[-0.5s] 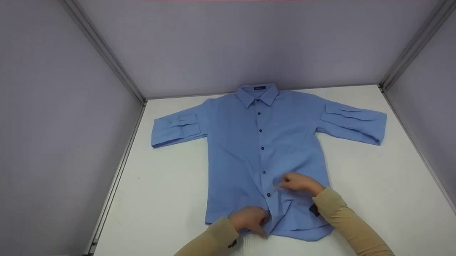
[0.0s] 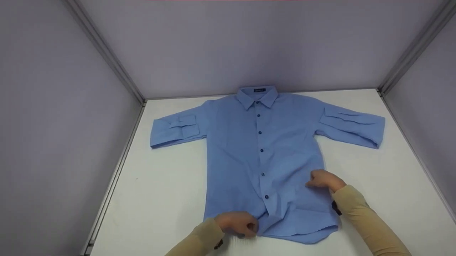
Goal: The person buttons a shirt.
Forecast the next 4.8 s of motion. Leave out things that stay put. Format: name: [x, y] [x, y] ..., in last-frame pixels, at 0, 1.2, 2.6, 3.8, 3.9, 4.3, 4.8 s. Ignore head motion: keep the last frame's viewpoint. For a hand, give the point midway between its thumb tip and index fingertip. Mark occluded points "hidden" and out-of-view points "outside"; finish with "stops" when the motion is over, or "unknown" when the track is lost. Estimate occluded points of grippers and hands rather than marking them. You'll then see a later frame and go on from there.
light blue button-up shirt: [264, 161] [264, 161] [264, 162] [263, 155] [263, 153] [263, 151] [263, 149]
left hand: [249, 230] [206, 216] [222, 188] [244, 187] [243, 184] [248, 195] [246, 197]
right hand: [310, 183] [328, 208] [313, 173] [277, 174] [275, 173] [273, 172] [272, 170]

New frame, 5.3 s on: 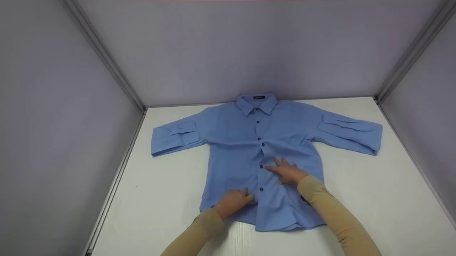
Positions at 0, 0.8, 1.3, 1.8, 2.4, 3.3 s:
light blue button-up shirt: [263, 155] [263, 155] [263, 157] [264, 160] [263, 168] hidden
left hand: [246, 199] [253, 230] [254, 235] [250, 212] [224, 202] unknown
right hand: [272, 176] [272, 177] [271, 180] [272, 186] [274, 197] unknown

